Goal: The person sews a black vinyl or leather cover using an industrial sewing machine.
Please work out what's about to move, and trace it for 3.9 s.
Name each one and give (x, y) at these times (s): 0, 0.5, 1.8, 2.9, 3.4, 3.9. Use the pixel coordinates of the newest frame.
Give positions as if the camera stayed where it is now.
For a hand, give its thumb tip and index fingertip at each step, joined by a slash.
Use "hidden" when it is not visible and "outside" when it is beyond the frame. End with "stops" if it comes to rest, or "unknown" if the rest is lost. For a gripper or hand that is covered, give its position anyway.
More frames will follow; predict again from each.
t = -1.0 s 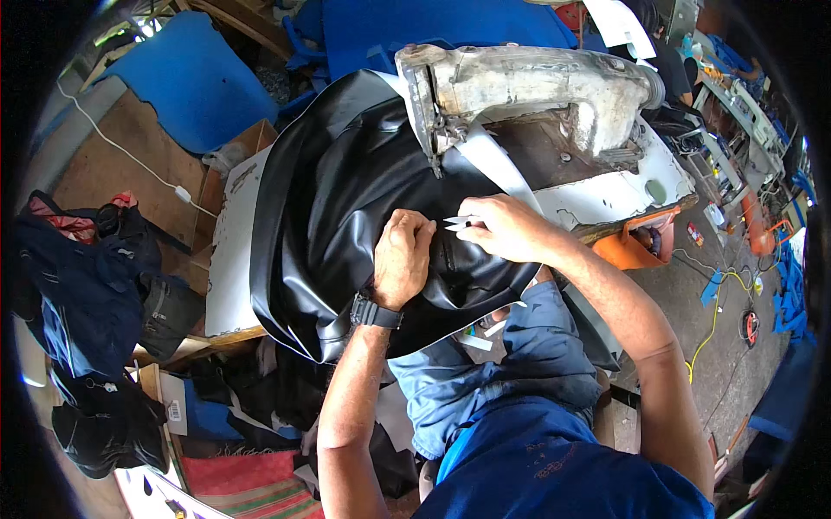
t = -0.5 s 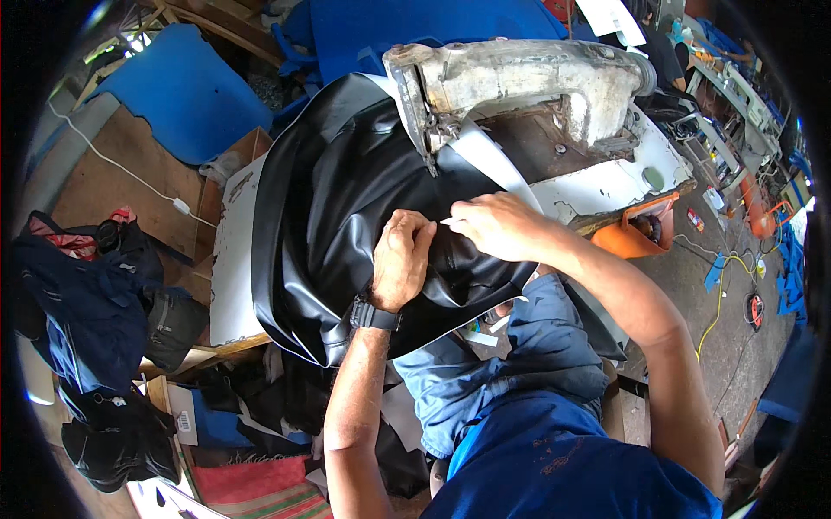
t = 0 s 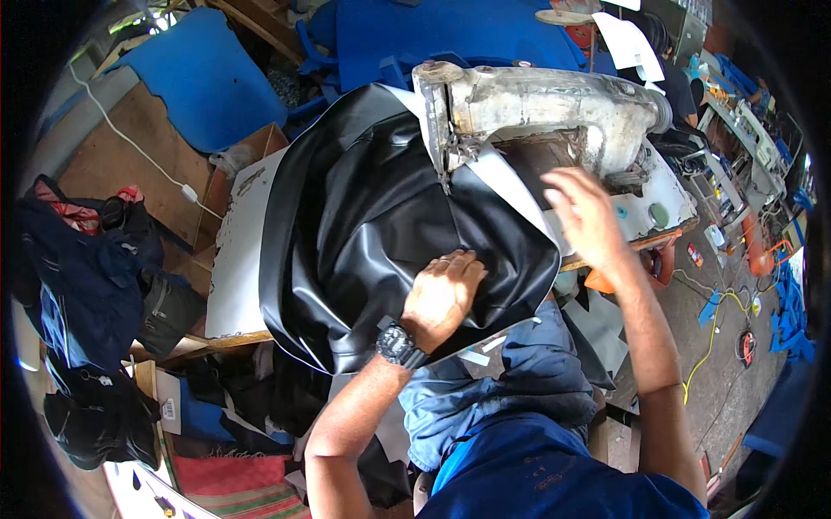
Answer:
black vinyl cover: (396, 230) (408, 234) (408, 227) (403, 220) (399, 216) (399, 212)
blue thread snips: (546, 220) (610, 205) stops
left hand: (482, 282)/(479, 263) (476, 299)/(462, 258) (454, 299)/(465, 266) (440, 266)/(445, 232) (434, 251)/(441, 219) (432, 236)/(437, 209)
right hand: (550, 200)/(547, 184) (467, 268)/(461, 225) (499, 298)/(481, 259) (489, 258)/(477, 231) (485, 239)/(473, 219) (479, 225)/(468, 208)

